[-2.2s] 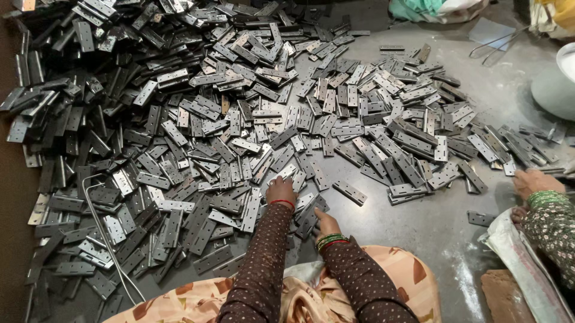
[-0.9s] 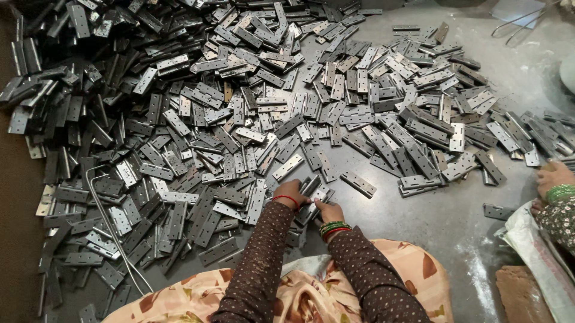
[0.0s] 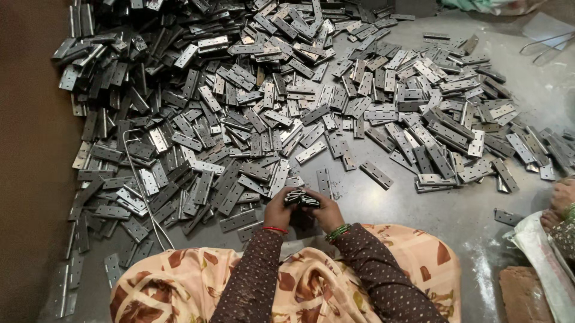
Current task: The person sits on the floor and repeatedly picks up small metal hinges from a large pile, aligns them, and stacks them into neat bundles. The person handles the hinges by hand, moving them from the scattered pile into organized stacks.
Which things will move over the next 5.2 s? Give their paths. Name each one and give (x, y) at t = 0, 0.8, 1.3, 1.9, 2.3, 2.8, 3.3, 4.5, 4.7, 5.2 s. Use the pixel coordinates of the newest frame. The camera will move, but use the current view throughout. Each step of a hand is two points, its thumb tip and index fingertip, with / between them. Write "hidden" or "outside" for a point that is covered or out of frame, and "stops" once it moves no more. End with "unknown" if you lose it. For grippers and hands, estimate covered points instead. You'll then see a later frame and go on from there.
bundle of metal hinges: (302, 198) (313, 185) (450, 141) hidden hidden hidden hidden hidden hidden hidden
bundle of metal hinges: hidden hidden hidden hidden (288, 212) (281, 214) (280, 215) (303, 208) stops
left hand: (294, 206)/(293, 189) (303, 192)/(294, 175) (415, 138)/(419, 118) (270, 193)/(267, 184) (274, 193)/(270, 185) (268, 183)/(265, 162) (267, 184)/(263, 170) (287, 182)/(278, 169) (279, 176)/(278, 174) (272, 176)/(274, 168)
right hand: (306, 210)/(304, 189) (315, 187)/(321, 176) (477, 140)/(460, 139) (323, 193)/(324, 178) (292, 226)/(302, 202) (291, 228)/(296, 202) (293, 224)/(294, 206) (303, 201)/(304, 205) (303, 198)/(305, 201) (299, 201)/(312, 208)

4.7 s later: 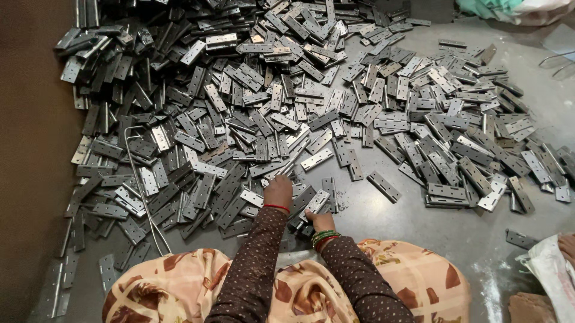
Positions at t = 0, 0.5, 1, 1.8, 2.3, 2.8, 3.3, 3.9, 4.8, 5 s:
bundle of metal hinges: (305, 220) (303, 220) (306, 221) (306, 214) (309, 206) (312, 202) (313, 201) (318, 196) (337, 186) (337, 187)
left hand: (284, 186)/(283, 183) (276, 185)/(279, 177) (286, 191)/(288, 172) (291, 208)/(278, 188) (298, 218)/(283, 199) (308, 219)/(291, 209) (312, 220)/(291, 202) (314, 211)/(299, 193) (331, 194)/(328, 174) (331, 199)/(327, 176)
right hand: (307, 209)/(309, 211) (302, 211)/(316, 218) (305, 212)/(309, 210) (305, 213)/(321, 214) (310, 211)/(314, 213) (317, 214)/(320, 210) (319, 213)/(322, 212) (321, 208)/(327, 194) (342, 201)/(349, 179) (339, 203)/(346, 179)

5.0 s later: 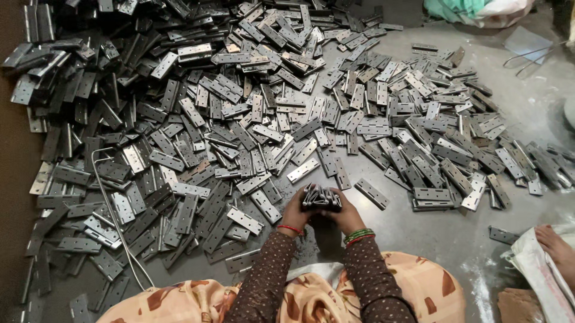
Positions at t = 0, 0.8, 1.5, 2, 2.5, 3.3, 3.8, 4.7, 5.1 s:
bundle of metal hinges: (321, 198) (316, 199) (314, 196) (308, 206) (407, 167) hidden hidden hidden hidden
left hand: (315, 210)/(310, 188) (308, 209)/(307, 187) (309, 209)/(304, 187) (308, 210)/(297, 194) (420, 158)/(417, 134) (248, 212)/(242, 204) (233, 205)/(226, 198) (215, 215)/(214, 207) (233, 221)/(228, 213)
right hand: (323, 214)/(328, 189) (321, 216)/(323, 192) (316, 213)/(320, 187) (306, 221)/(315, 198) (413, 166)/(404, 163) (291, 222)/(310, 210) (299, 213)/(303, 207) (290, 214)/(293, 208) (290, 214)/(290, 213)

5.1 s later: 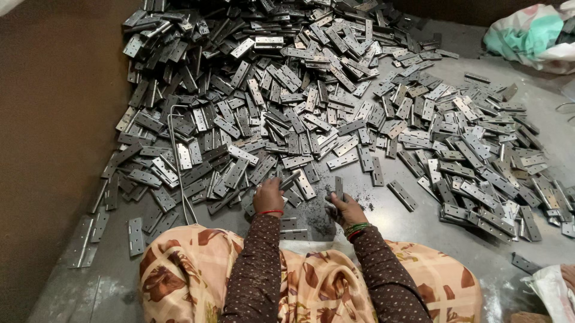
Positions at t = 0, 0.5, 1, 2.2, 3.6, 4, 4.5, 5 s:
bundle of metal hinges: (336, 196) (333, 187) (327, 195) (323, 201) (323, 196) (306, 185) stops
left hand: (281, 190)/(278, 181) (281, 190)/(282, 185) (316, 206)/(315, 193) (321, 223)/(309, 204) (316, 213)/(311, 194) (303, 197)/(301, 174) (306, 197)/(300, 173) (301, 193)/(298, 174)
right hand: (333, 194)/(331, 195) (326, 199)/(335, 191) (324, 194)/(326, 193) (326, 198)/(327, 196) (327, 195)/(326, 192) (308, 193)/(313, 175) stops

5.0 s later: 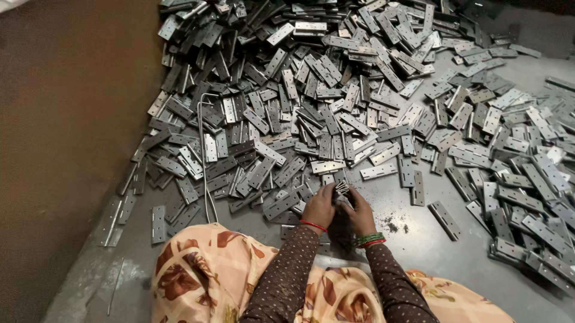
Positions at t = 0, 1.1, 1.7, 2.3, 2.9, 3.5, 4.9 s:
bundle of metal hinges: (341, 191) (326, 224) (339, 219) (343, 222) (343, 222) (342, 225) (341, 214)
left hand: (333, 201)/(332, 180) (287, 192)/(265, 172) (312, 207)/(296, 184) (302, 198)/(303, 194) (311, 184)/(309, 183) (283, 180)/(283, 176) (334, 221)/(321, 203)
right hand: (339, 200)/(346, 183) (333, 212)/(327, 213) (333, 217)/(337, 212) (336, 219)/(344, 219) (337, 218)/(342, 218) (336, 221)/(342, 221) (336, 220)/(346, 214)

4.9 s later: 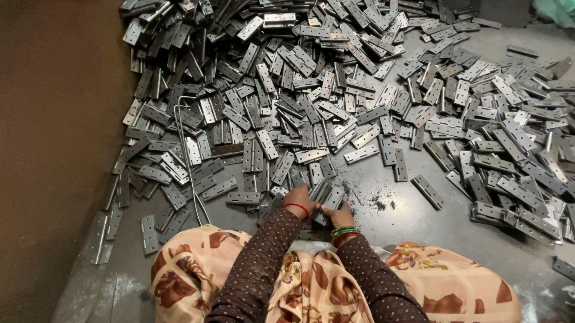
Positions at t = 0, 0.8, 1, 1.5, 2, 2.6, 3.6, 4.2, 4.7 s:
bundle of metal hinges: (327, 199) (319, 182) (319, 173) (315, 182) (316, 187) (318, 184) (380, 179) (502, 169) hidden
left hand: (320, 207)/(306, 191) (311, 193)/(306, 167) (307, 187)/(309, 159) (307, 191)/(305, 164) (306, 190)/(313, 166) (310, 188)/(310, 166) (377, 186)/(378, 173) (243, 173)/(235, 165) (243, 156)/(244, 153)
right hand: (322, 206)/(333, 199) (317, 193)/(323, 179) (320, 192)/(324, 173) (320, 199)/(319, 178) (319, 200)/(320, 175) (316, 197)/(319, 174) (387, 179)/(376, 164) (538, 174)/(519, 183) (409, 150)/(407, 151)

